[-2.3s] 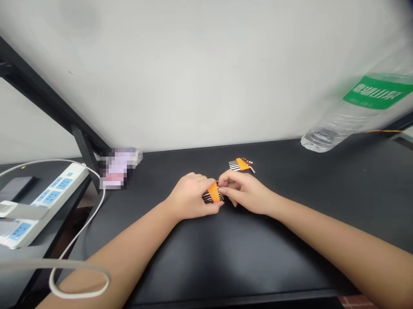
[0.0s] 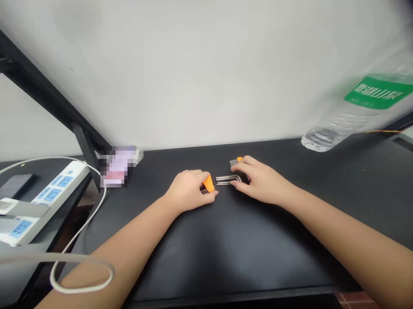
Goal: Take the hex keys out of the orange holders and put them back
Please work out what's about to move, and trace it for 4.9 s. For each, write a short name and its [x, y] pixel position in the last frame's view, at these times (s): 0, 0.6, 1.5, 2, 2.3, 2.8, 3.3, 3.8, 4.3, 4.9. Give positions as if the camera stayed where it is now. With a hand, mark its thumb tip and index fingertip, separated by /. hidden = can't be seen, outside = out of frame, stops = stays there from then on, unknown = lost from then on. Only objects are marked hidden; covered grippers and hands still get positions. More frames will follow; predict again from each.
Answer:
orange hex key holder: [208, 184] [211, 184] [208, 182] [208, 181] [208, 181] [213, 193] [211, 184] [211, 180] [215, 186] [207, 173]
large silver hex key: [227, 177] [227, 177] [227, 177] [227, 177] [227, 177] [227, 177] [233, 176] [228, 173] [219, 177] [211, 160]
silver hex key: [226, 180] [226, 180] [226, 180] [226, 180] [226, 180] [226, 180] [226, 180] [226, 180] [231, 178] [235, 175]
left hand: [215, 193]/[206, 189] [218, 194]/[209, 189] [213, 191]/[203, 187] [214, 191]/[204, 187] [214, 191]/[205, 187] [219, 206]/[214, 196] [218, 195]/[216, 183] [217, 192]/[216, 177] [220, 197]/[219, 181] [214, 183]/[207, 166]
right hand: [236, 183]/[236, 178] [233, 182]/[229, 179] [233, 182]/[246, 189] [234, 185]/[233, 179] [234, 185]/[227, 181] [243, 179]/[243, 182] [247, 179]/[242, 176] [244, 175]/[244, 179] [233, 184]/[223, 182] [249, 181]/[249, 182]

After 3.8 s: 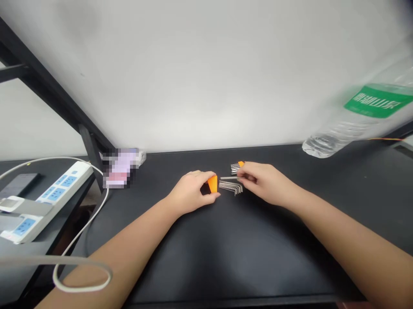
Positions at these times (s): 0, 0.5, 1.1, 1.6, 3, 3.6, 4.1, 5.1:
orange hex key holder: [213, 184] [216, 190] [208, 176] [212, 182] [213, 185] stops
large silver hex key: [230, 178] [222, 181] [213, 164] [217, 173] hidden hidden hidden hidden
left hand: [218, 196]/[218, 180] [221, 201]/[220, 185] [216, 187]/[209, 169] [219, 194]/[214, 176] [219, 196]/[218, 180] [219, 196]/[217, 181] stops
right hand: [245, 179]/[245, 183] [234, 188]/[224, 186] [250, 186]/[251, 186] [243, 178]/[236, 179] [244, 188]/[243, 189] [243, 183]/[243, 186] [241, 182]/[235, 186] [243, 188]/[244, 190]

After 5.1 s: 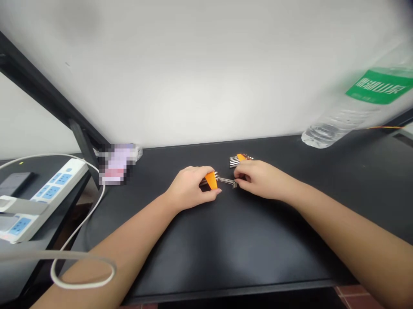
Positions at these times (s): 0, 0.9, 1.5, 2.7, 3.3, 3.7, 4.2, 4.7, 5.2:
right hand: [241, 180]/[242, 182] [235, 181]/[231, 183] [238, 180]/[239, 182] [238, 185]/[239, 187] [238, 185]/[230, 187] [235, 183]/[231, 188] [235, 182]/[226, 185] [226, 182]/[225, 186] [246, 185]/[247, 187]

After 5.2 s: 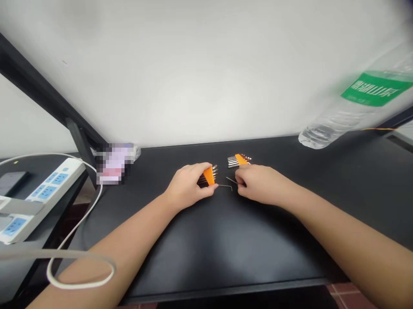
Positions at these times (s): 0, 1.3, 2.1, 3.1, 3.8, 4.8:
orange hex key holder: [209, 176] [211, 181] [202, 170] [207, 175] [208, 177] [201, 175]
thin silver hex key: [231, 180] [220, 185] hidden hidden hidden hidden
left hand: [215, 186]/[212, 168] [218, 192]/[214, 176] [210, 179]/[206, 163] [212, 183]/[211, 166] [216, 188]/[212, 171] [205, 182]/[205, 174]
right hand: [244, 185]/[245, 188] [230, 185]/[225, 190] [228, 188]/[226, 186] [234, 187]/[229, 190] [231, 182]/[225, 185] [244, 160]/[239, 153]

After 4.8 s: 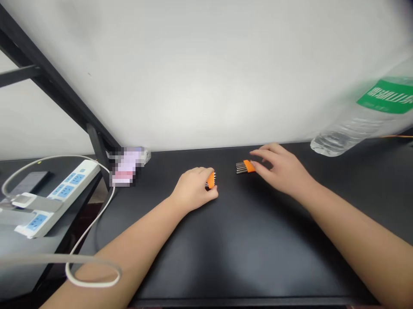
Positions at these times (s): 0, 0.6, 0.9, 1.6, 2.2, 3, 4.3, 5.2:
orange hex key holder: [211, 180] [203, 170] [199, 164] stops
orange hex key holder: [249, 166] [233, 185] [224, 188] [218, 187] [221, 181] [226, 182] [225, 182] [221, 177]
large silver hex key: hidden [245, 189] [236, 193] [238, 186] [233, 198] stops
silver hex key: hidden hidden hidden hidden hidden [237, 182] hidden [233, 194]
left hand: [214, 188]/[214, 179] [215, 180]/[214, 170] [226, 197]/[222, 185] [220, 193]/[217, 182] [221, 190]/[222, 173] [224, 188]/[225, 170] [225, 189]/[226, 172] [222, 185]/[221, 168]
right hand: [254, 167]/[249, 159] [244, 182]/[235, 173] [239, 193]/[232, 186] [254, 187]/[245, 185] [233, 191]/[230, 185] [240, 188]/[233, 179] [236, 190]/[231, 179] [245, 195]/[238, 193]

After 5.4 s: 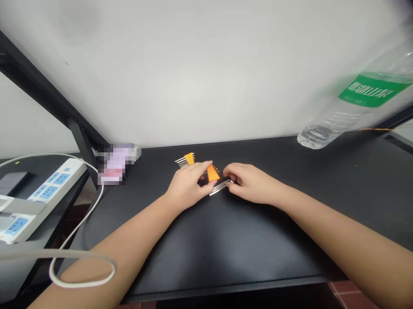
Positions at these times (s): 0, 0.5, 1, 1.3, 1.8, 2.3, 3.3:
thin silver hex key: hidden hidden hidden hidden hidden [230, 173] [228, 164]
right hand: [231, 185]/[227, 181] [227, 181]/[222, 170] [237, 176]/[228, 175] [223, 176]/[219, 171] [229, 174]/[223, 170] [238, 168]/[235, 170] [232, 158]/[234, 157]

